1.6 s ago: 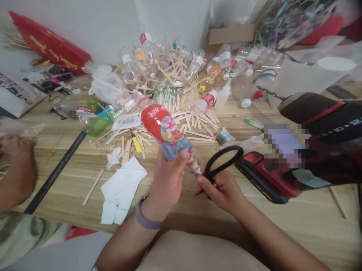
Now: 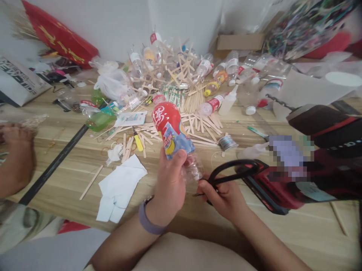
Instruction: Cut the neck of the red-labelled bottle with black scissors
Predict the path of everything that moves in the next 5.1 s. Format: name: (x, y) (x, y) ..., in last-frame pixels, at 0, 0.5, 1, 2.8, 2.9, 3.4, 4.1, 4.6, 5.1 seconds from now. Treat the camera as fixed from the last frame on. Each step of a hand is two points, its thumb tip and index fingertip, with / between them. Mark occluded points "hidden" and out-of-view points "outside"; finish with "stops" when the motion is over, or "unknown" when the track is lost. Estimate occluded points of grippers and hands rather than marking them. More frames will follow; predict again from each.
red-labelled iced tea bottle: (174, 137) (167, 142) (177, 147) (179, 147) (179, 147) (177, 143) (181, 147) (175, 147) (178, 148)
black scissors: (214, 181) (221, 172) (223, 181) (223, 186) (224, 187) (226, 179) (229, 187) (223, 174) (227, 167)
left hand: (182, 148)/(179, 147) (187, 149)/(184, 148) (172, 144)/(185, 147) (177, 146)/(189, 147) (177, 146)/(189, 147) (177, 148)/(190, 145) (177, 144)/(191, 148) (174, 144)/(183, 145) (174, 144)/(186, 146)
right hand: (197, 180)/(200, 195) (205, 168)/(205, 183) (209, 167)/(207, 174) (208, 162)/(208, 185) (209, 162)/(209, 185) (204, 168)/(208, 191) (208, 167)/(210, 191) (212, 164)/(210, 172) (207, 164)/(204, 177)

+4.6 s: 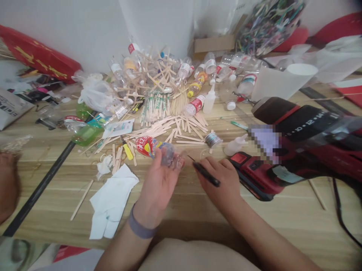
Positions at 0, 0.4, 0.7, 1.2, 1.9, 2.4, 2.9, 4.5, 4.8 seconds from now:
red-labelled iced tea bottle: (160, 151) (163, 152) (164, 150) (159, 146) (144, 144) (151, 144) (154, 146) (157, 146) (159, 145)
black scissors: (204, 172) (205, 165) (203, 174) (198, 168) (199, 183) (197, 185) stops
left hand: (159, 148)/(167, 149) (159, 149)/(169, 149) (163, 149)/(173, 149) (166, 147)/(171, 149) (131, 143)/(153, 143) (141, 144)/(163, 146) (144, 146)/(165, 148) (151, 146)/(168, 149) (153, 145)/(169, 149)
right hand: (197, 163)/(197, 171) (191, 163)/(192, 177) (188, 165)/(193, 186) (190, 166)/(192, 174) (191, 183)/(192, 195) (208, 168)/(209, 165) (232, 138)/(231, 131) unknown

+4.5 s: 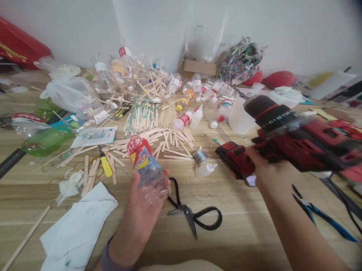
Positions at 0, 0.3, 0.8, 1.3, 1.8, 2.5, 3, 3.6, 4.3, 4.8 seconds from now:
red-labelled iced tea bottle: (147, 167) (148, 165) (148, 166) (140, 168) (136, 167) (142, 165) (137, 171) (136, 173) (135, 169) (141, 168)
black scissors: (189, 213) (189, 213) (189, 213) (183, 210) (194, 187) (190, 193) (195, 186) (188, 189) (192, 182) (201, 189)
left hand: (140, 168)/(158, 170) (142, 165)/(159, 169) (143, 165)/(159, 169) (128, 166)/(142, 164) (132, 165)/(145, 164) (151, 177)/(160, 166) (155, 190)/(157, 167) (153, 204)/(154, 172) (151, 196)/(156, 166) (160, 195)/(161, 168)

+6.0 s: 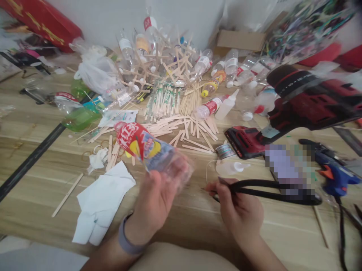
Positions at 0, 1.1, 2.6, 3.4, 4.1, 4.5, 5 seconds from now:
red-labelled iced tea bottle: (153, 153) (129, 142) (169, 145) (164, 155) (163, 150) (173, 153) (170, 157)
black scissors: (238, 189) (231, 181) (222, 181) (221, 185) (218, 189) (229, 212) (226, 206)
left hand: (159, 170)/(171, 152) (163, 156)/(151, 145) (194, 189)/(187, 154) (184, 216)/(193, 164) (177, 194)/(183, 155) (179, 173)/(193, 160) (181, 173)/(190, 161)
right hand: (217, 181)/(209, 187) (211, 184)/(203, 192) (209, 185)/(204, 196) (206, 194)/(206, 215) (205, 188)/(201, 209) (213, 187)/(205, 182) (214, 186)/(204, 180)

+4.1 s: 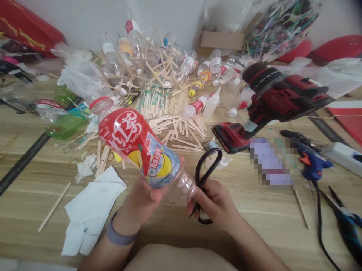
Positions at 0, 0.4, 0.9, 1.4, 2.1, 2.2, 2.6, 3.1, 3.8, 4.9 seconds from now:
red-labelled iced tea bottle: (144, 152) (156, 154) (153, 158) (145, 158) (149, 160) (148, 161) (148, 167) (149, 159) (159, 169) (163, 194)
black scissors: (203, 184) (213, 205) (211, 200) (203, 190) (216, 180) (215, 181) (216, 188) (215, 187) (228, 191) (209, 176)
left hand: (157, 193)/(166, 155) (161, 173)/(177, 159) (163, 173)/(175, 160) (165, 193)/(165, 151) (134, 156)/(154, 152) (131, 158)/(156, 153) (128, 163)/(160, 158) (139, 163)/(160, 158) (151, 171)/(166, 161) (172, 186)/(173, 176)
right hand: (189, 185)/(188, 206) (198, 183)/(191, 179) (199, 182)/(190, 177) (191, 184)/(191, 202) (197, 181)/(196, 184) (197, 183)/(195, 185) (194, 187)/(191, 186) (192, 186)/(189, 186) (200, 191)/(192, 188) (199, 178)/(191, 174)

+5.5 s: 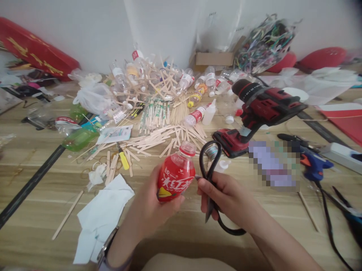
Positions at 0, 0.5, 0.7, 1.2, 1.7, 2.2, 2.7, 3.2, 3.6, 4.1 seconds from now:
red-labelled iced tea bottle: (175, 179) (168, 191) (140, 172) (140, 152) (142, 149) stops
black scissors: (212, 188) (212, 182) (208, 193) (196, 208) (199, 201) (209, 192) (216, 187) stops
red bottle cap: hidden hidden (171, 170) (171, 170) (171, 170) (171, 168) (189, 189) (184, 183) (187, 186) (184, 185)
left hand: (181, 194)/(174, 166) (173, 187)/(167, 172) (149, 167)/(143, 160) (154, 158)/(138, 142) (146, 163)/(123, 150) (174, 173)/(180, 173) (192, 197)/(193, 183) (180, 173)/(185, 181) (183, 187)/(182, 183) (186, 193)/(182, 178)
right hand: (196, 177)/(200, 195) (200, 178)/(203, 193) (198, 197)/(204, 207) (191, 210)/(191, 211) (196, 203)/(200, 210) (203, 198)/(206, 203) (209, 191)/(212, 194) stops

